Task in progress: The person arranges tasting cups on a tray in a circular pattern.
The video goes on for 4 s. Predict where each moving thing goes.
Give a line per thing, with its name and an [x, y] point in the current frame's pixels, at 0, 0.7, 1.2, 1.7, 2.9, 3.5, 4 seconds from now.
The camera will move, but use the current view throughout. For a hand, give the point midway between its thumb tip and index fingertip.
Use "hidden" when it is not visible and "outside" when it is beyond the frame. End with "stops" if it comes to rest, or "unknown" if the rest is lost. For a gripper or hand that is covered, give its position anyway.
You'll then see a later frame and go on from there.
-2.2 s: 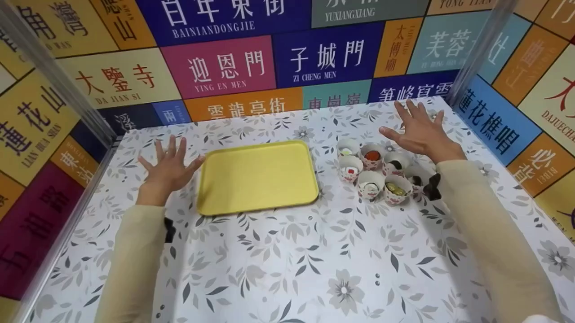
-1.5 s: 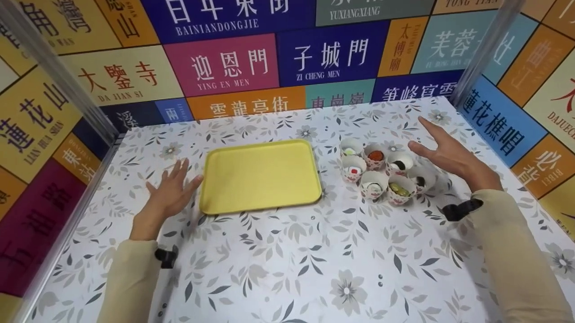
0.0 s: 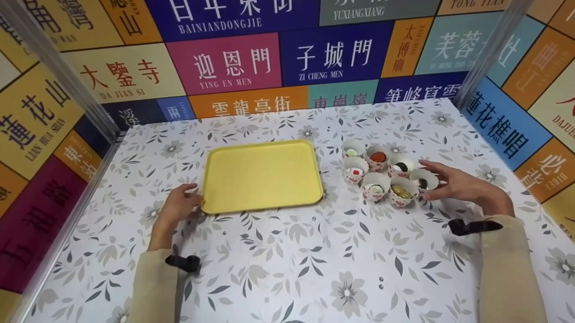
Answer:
floral paper cup with dark round-topped sushi: [423, 184] [424, 183] [430, 174] [433, 165] [380, 162] [353, 157] [329, 151]
right hand: [426, 174] [423, 178] [429, 167] [432, 156] [382, 154] [355, 151] [331, 144]

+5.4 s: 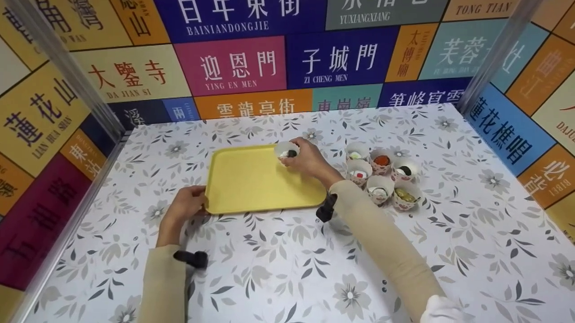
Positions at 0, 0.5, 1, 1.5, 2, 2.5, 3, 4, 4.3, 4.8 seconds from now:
floral paper cup with dark round-topped sushi: [287, 153] [277, 152] [266, 152] stops
right hand: [291, 149] [281, 146] [270, 147] [269, 143] [275, 142] [280, 139] [293, 141] [358, 145] [380, 154] [404, 174]

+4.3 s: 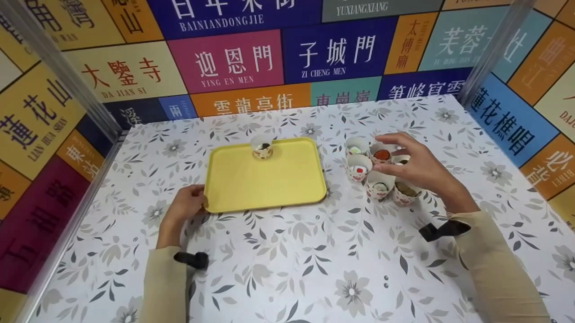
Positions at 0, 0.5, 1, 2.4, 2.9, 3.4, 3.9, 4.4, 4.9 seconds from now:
floral paper cup with yellow-green food: [406, 192] [406, 192] [406, 192] [409, 189] [412, 182] [408, 172] [390, 176] [377, 170] [357, 159]
right hand: [380, 149] [404, 168] [410, 179] [407, 185] [413, 177] [406, 168] [389, 169] [376, 164] [358, 154]

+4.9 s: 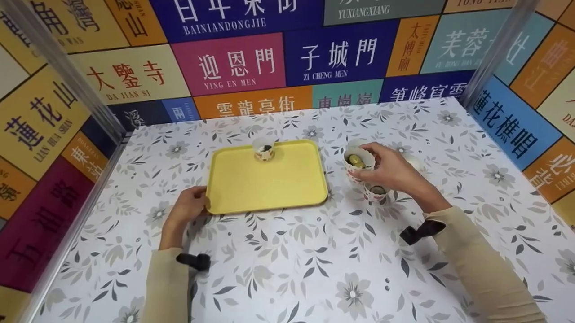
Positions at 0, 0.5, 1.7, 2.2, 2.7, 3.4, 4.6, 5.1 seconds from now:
floral paper cup with yellow-green food: [358, 161] [342, 161] [295, 164] [290, 164] [284, 161] [280, 158] stops
right hand: [359, 157] [343, 157] [298, 160] [293, 160] [289, 157] [285, 153] [289, 151] [301, 148]

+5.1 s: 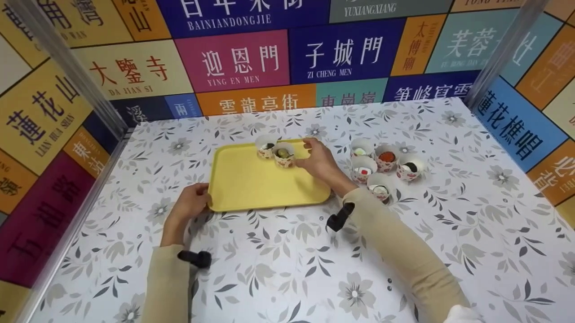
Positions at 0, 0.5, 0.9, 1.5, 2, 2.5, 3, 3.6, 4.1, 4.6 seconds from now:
floral paper cup with black-and-white sushi: [411, 168] [411, 168] [411, 168] [411, 168] [411, 168] [411, 168] [411, 166] [413, 165] [417, 159] [415, 150]
right hand: [304, 146] [333, 140] [360, 138] [397, 140] [411, 147] [413, 158] [412, 161] [413, 158] [417, 153] [414, 143]

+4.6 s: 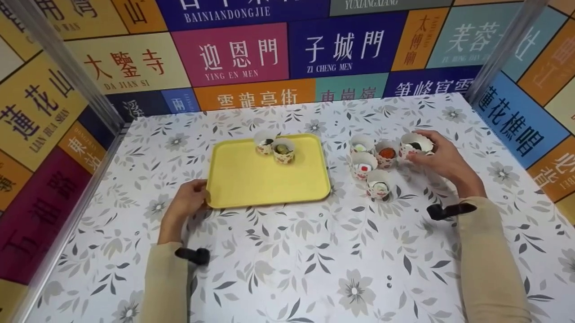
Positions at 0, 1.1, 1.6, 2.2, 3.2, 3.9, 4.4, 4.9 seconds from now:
floral paper cup with black-and-white sushi: [416, 146] [387, 146] [368, 148] [356, 149] [320, 151] [302, 159] [294, 164] [295, 164]
right hand: [415, 139] [388, 139] [371, 141] [356, 144] [322, 144] [305, 153] [299, 159] [300, 161]

